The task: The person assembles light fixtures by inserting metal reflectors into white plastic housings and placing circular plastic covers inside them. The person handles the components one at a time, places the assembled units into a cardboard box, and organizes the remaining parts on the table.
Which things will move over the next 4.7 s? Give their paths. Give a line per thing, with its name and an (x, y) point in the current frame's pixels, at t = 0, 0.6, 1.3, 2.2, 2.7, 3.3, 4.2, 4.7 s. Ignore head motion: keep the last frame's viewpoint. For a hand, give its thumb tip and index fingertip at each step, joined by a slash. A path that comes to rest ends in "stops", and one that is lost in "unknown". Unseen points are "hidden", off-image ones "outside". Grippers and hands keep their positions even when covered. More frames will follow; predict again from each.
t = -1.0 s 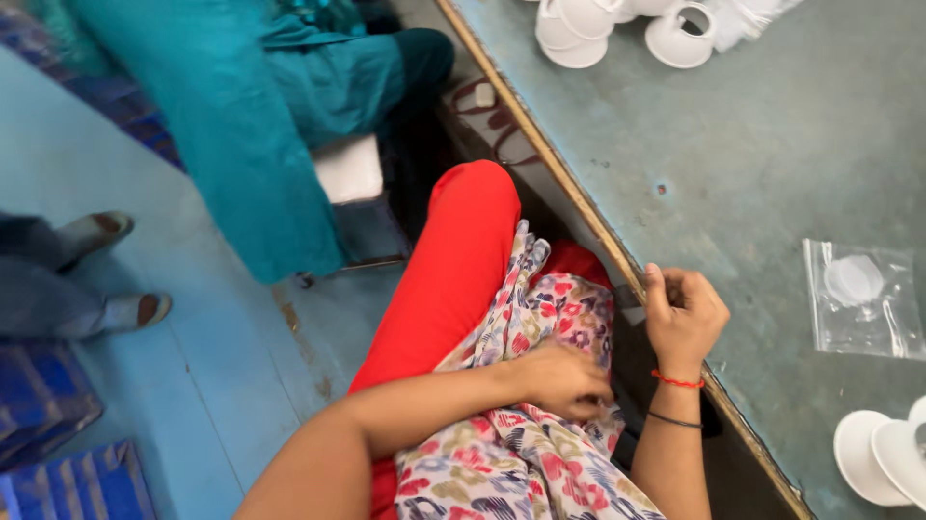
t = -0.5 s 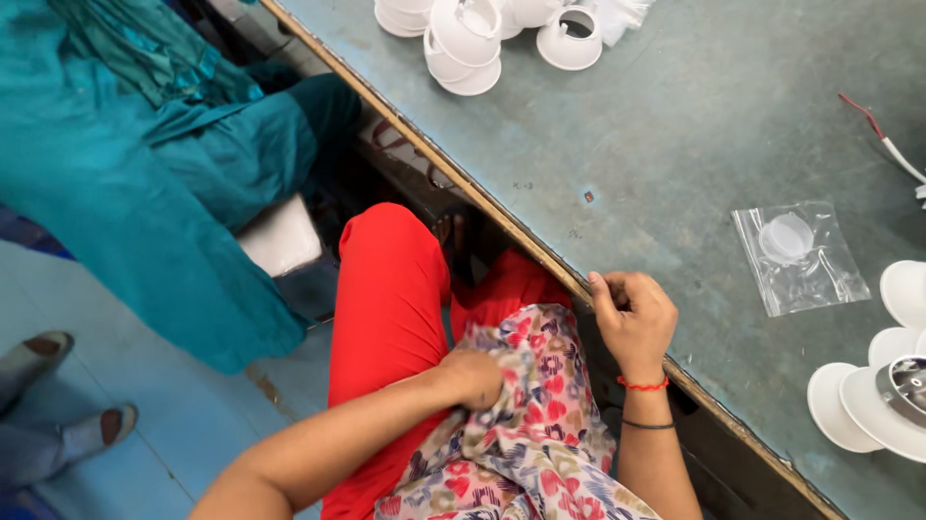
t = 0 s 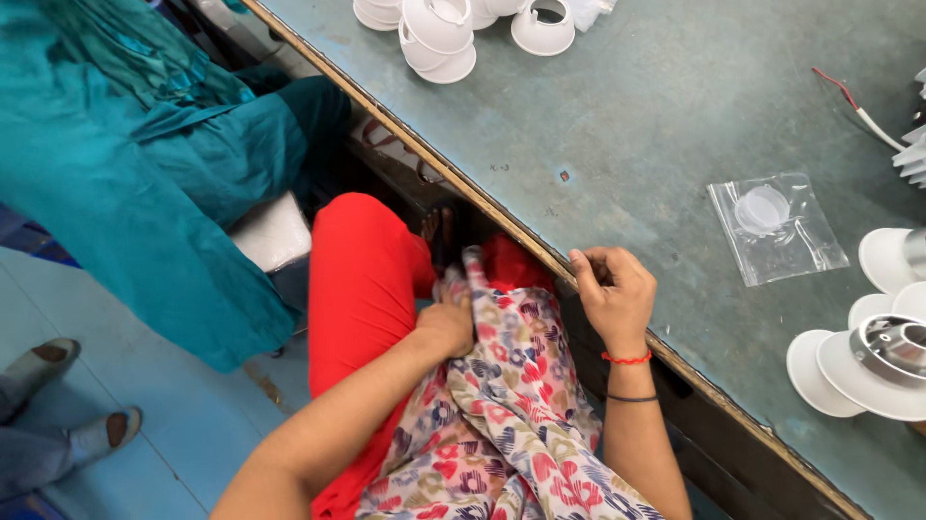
long clear plastic sleeve of round covers: (593, 9) outside outside (656, 68) (667, 76) stops
left hand: (487, 324)/(472, 285) (333, 196)/(329, 163) (542, 313)/(566, 280) (621, 213)/(636, 178) (612, 207)/(611, 206) (616, 204)/(617, 204) (618, 197)/(616, 210) (614, 202)/(615, 216)
right hand: (575, 252)/(586, 260) (562, 259)/(573, 264) (602, 7)/(597, 21) (640, 218)/(642, 210) (645, 212)/(649, 201) (633, 207)/(639, 201) (638, 206)/(641, 199) (620, 219)/(634, 210)

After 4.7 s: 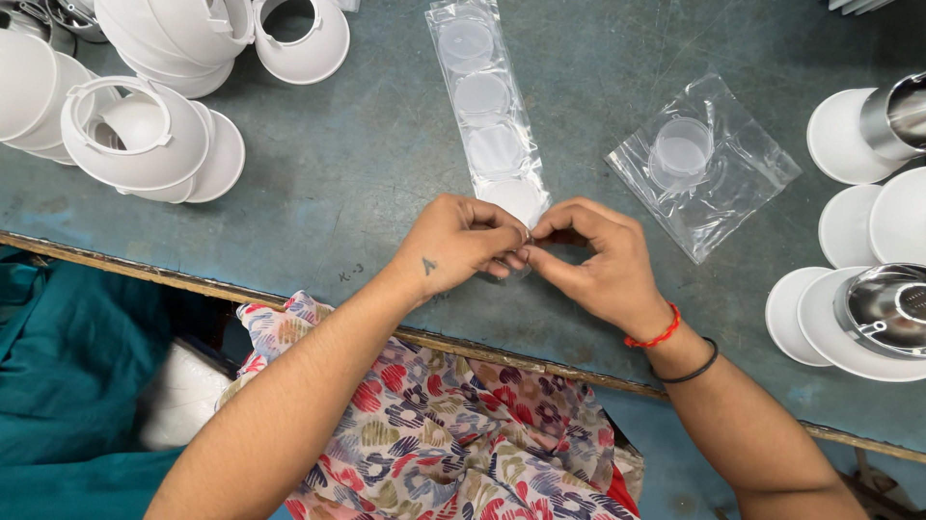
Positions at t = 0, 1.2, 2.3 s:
left hand: (515, 233)/(524, 240) (522, 235)/(521, 243) (526, 254)/(522, 246)

